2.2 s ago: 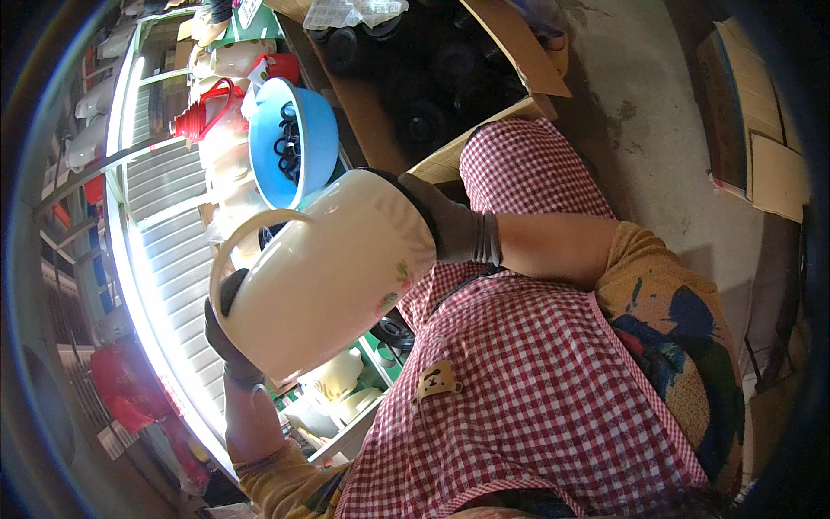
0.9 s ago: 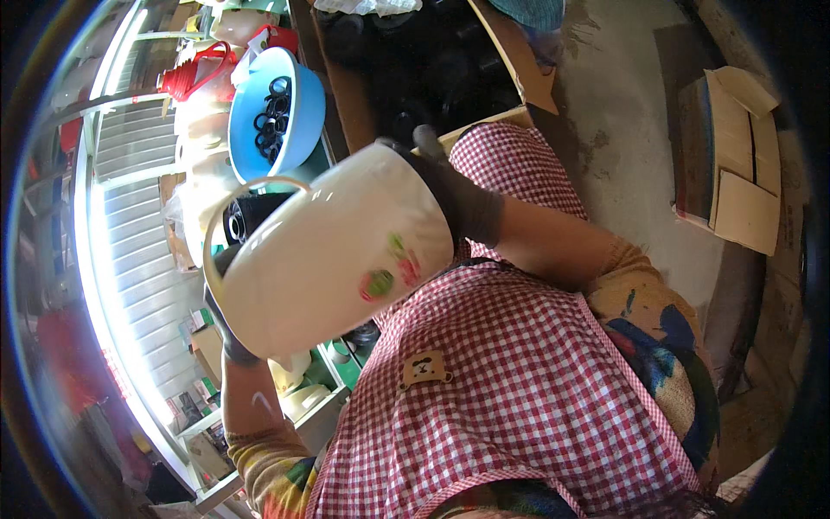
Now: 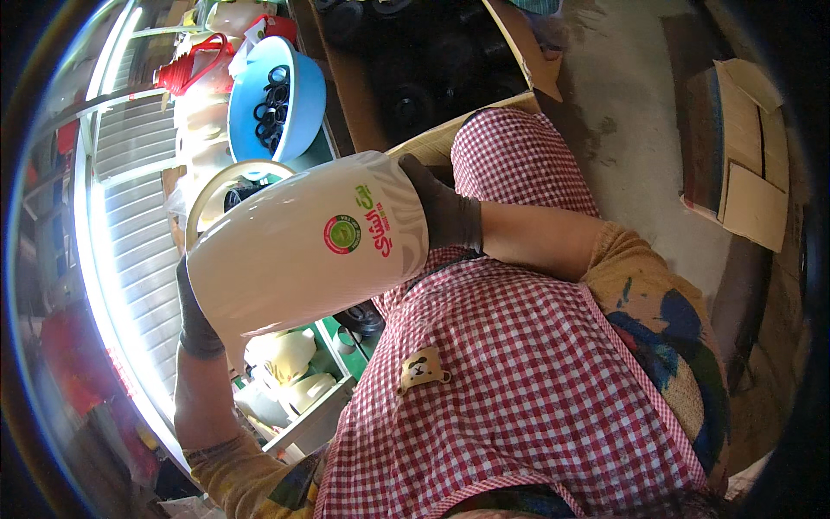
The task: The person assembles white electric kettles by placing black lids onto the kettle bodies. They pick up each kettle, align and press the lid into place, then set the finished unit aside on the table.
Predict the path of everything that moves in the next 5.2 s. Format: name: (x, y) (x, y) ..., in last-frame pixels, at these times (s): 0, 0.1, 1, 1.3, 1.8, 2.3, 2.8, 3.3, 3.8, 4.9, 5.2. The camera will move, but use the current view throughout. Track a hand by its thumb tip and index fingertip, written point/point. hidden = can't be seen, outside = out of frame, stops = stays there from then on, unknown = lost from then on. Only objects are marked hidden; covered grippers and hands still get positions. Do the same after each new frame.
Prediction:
white kettle with pink and green logo: (306, 243) (306, 243) (317, 292) (327, 307) (341, 308) (350, 307) (347, 302) (294, 331) (306, 302) (330, 271) (342, 277)
round black plastic lid: hidden hidden hidden hidden hidden (384, 202) (387, 191) (408, 208) (397, 208) (414, 212) (425, 224)
left hand: (236, 252)/(237, 237) (231, 250)/(230, 234) (208, 319)/(201, 297) (256, 359)/(223, 326) (275, 373)/(266, 360) (294, 367)/(292, 366) (297, 363)/(295, 367) (240, 370)/(219, 354) (261, 327)/(245, 309) (267, 297)/(258, 275) (276, 304)/(271, 282)
right hand: (396, 160)/(354, 188) (391, 167)/(354, 190) (399, 226)/(369, 209) (390, 245)/(358, 223) (383, 230)/(356, 211) (394, 240)/(369, 224) (384, 181)/(347, 199) (432, 131)/(380, 171) (419, 136)/(366, 179) (402, 158)/(350, 197) (408, 171)/(363, 217)

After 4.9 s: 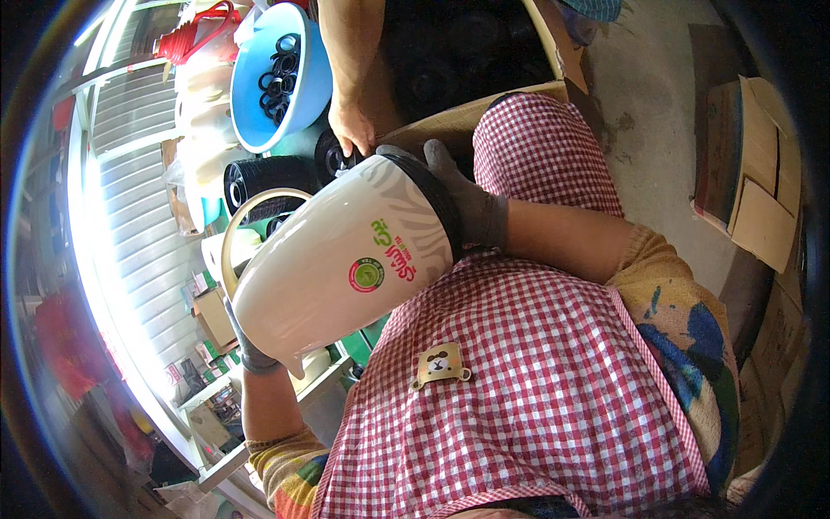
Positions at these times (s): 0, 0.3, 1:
white kettle with pink and green logo: (340, 257) (352, 263) (349, 274)
round black plastic lid: (434, 197) (446, 211) (429, 206)
left hand: (269, 283)/(260, 258) (278, 289)/(274, 264) (274, 299)/(276, 276)
right hand: (427, 138)/(365, 176) (434, 153)/(378, 199) (429, 176)/(374, 214)

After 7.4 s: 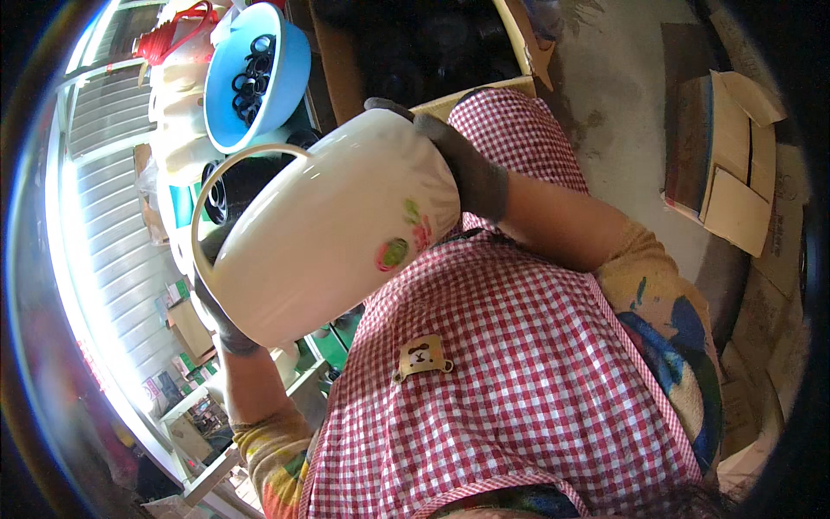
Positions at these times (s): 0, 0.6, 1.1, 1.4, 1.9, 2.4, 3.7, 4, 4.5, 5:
white kettle with pink and green logo: (332, 227) (345, 207) (362, 200) (431, 149) (383, 160) (397, 220) (392, 221) (378, 234) (386, 238) (413, 204)
round black plastic lid: hidden hidden hidden hidden (359, 95) (376, 173) (371, 183) (380, 170) (376, 170) (424, 157)
right hand: (409, 130)/(370, 122) (439, 112)/(385, 117) (456, 90)/(407, 113) (494, 54)/(467, 51) (391, 111)/(379, 91) (419, 201)/(362, 152) (406, 209)/(363, 193) (375, 240)/(343, 218) (378, 237)/(347, 214) (397, 137)/(397, 122)

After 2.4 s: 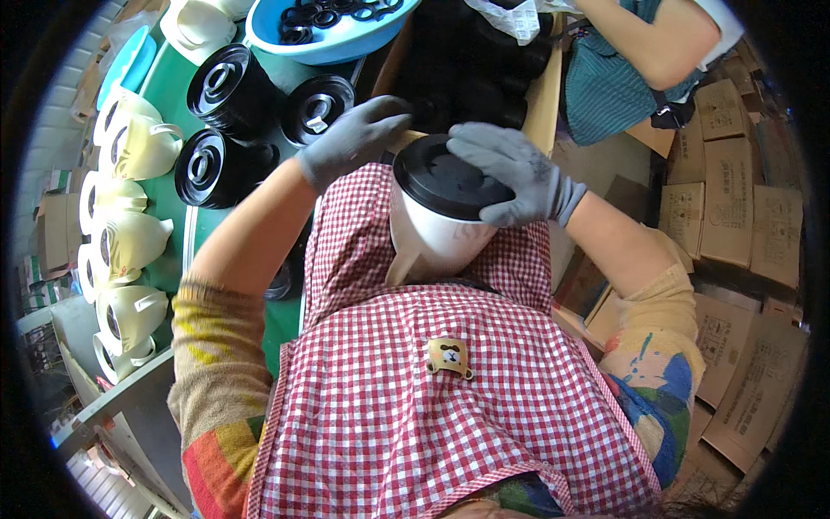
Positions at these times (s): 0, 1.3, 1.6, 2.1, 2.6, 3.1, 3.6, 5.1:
white kettle with pink and green logo: (441, 231) (431, 229) (398, 233) (393, 241) (447, 225) (264, 128) (127, 58) hidden
round black plastic lid: (451, 176) (437, 182) (448, 176) (445, 173) (493, 192) (483, 31) hidden hidden
white kettle with pink and green logo: (143, 147) (143, 147) (143, 147) (143, 147) (143, 147) (143, 147) (143, 147) (69, 155)
left hand: (398, 146)/(411, 127) (473, 155)/(480, 144) (492, 159)/(475, 153) (504, 171)/(492, 166) (384, 198)/(382, 211) (190, 229)/(223, 180) (145, 65)/(139, 69) (88, 190)/(64, 179)
right hand: (477, 226)/(451, 149) (464, 227)/(426, 185) (415, 239)/(379, 195) (414, 238)/(381, 194) (497, 162)/(479, 147) (462, 60)/outside (465, 149)/(457, 125) (480, 160)/(469, 125)

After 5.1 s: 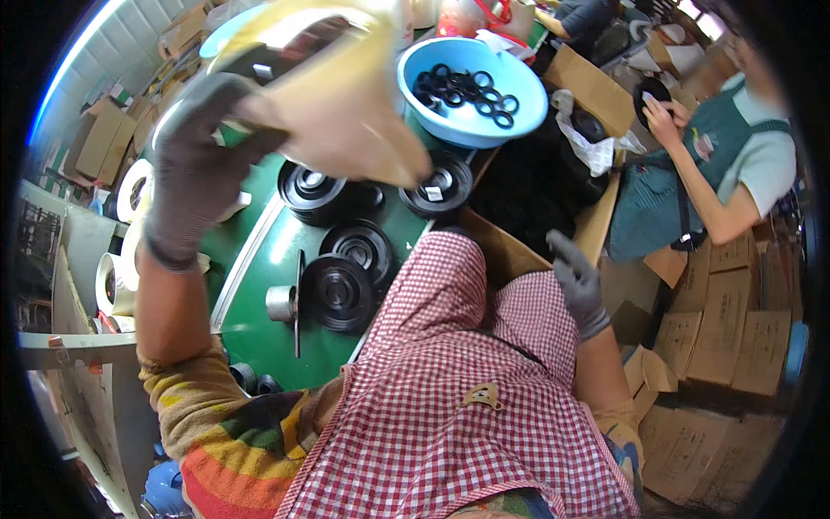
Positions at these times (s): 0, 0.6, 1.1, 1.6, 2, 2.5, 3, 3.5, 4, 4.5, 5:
white kettle with pink and green logo: (318, 91) (538, 309) (541, 290) (546, 273) (546, 273) (546, 273) (546, 273) (546, 273) (546, 273) (546, 273) (530, 277)
round black plastic lid with sticker: (437, 183) (437, 183) (437, 183) (414, 180) (515, 170) (548, 246) (545, 245) (545, 231) (547, 223) (538, 208) (534, 188)
left hand: (287, 136)/(273, 101) (502, 319)/(521, 302) (503, 277)/(517, 255) (387, 159)/(378, 157) (486, 136)/(490, 118) (533, 195)/(541, 217) (539, 231)/(546, 213) (521, 240)/(544, 172) (530, 226)/(566, 176) (502, 299)/(506, 291) (521, 321)/(519, 310)
right hand: (559, 266)/(556, 240) (565, 269)/(560, 247) (543, 266)/(543, 241) (565, 252)/(564, 225) (579, 212)/(579, 184) (597, 270)/(574, 241) (595, 254)/(569, 242) (602, 239)/(566, 226) (593, 224)/(570, 220) (590, 212)/(570, 207) (589, 205)/(570, 196)

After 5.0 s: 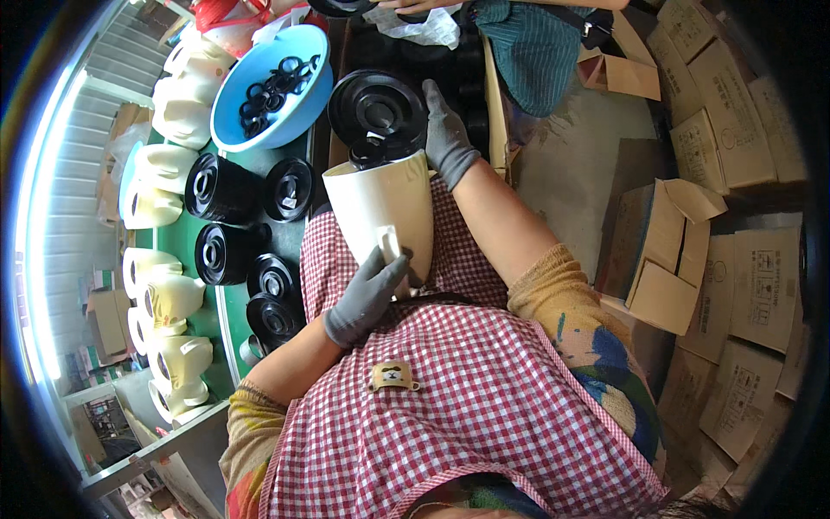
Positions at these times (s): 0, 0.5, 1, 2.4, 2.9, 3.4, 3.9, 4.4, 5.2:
white kettle with pink and green logo: (381, 218) (410, 236) (405, 235) (368, 218) (377, 183) (287, 261) (239, 331) (247, 323) (238, 280)
round black plastic lid with sticker: (377, 114) (492, 161) (516, 205) hidden hidden hidden hidden hidden hidden
round black plastic lid with sticker: (288, 189) (288, 189) (288, 189) (288, 189) (288, 189) (288, 189) (288, 189) (310, 182) (353, 207)
left hand: (406, 266)/(411, 252) (352, 299)/(359, 284) (347, 296)/(352, 283) (348, 311)/(356, 294) (287, 268)/(290, 239) (292, 291)/(293, 261) (278, 341)/(255, 327) (282, 356)/(270, 332) (213, 304)/(196, 273)
right hand: (432, 86)/(423, 90) (551, 161)/(513, 134) (556, 187)/(533, 177) (374, 151)/(360, 146) (405, 118)/(388, 106) (267, 207)/(265, 194) (280, 193)/(287, 176) (315, 150)/(323, 140) (376, 208)/(355, 195)

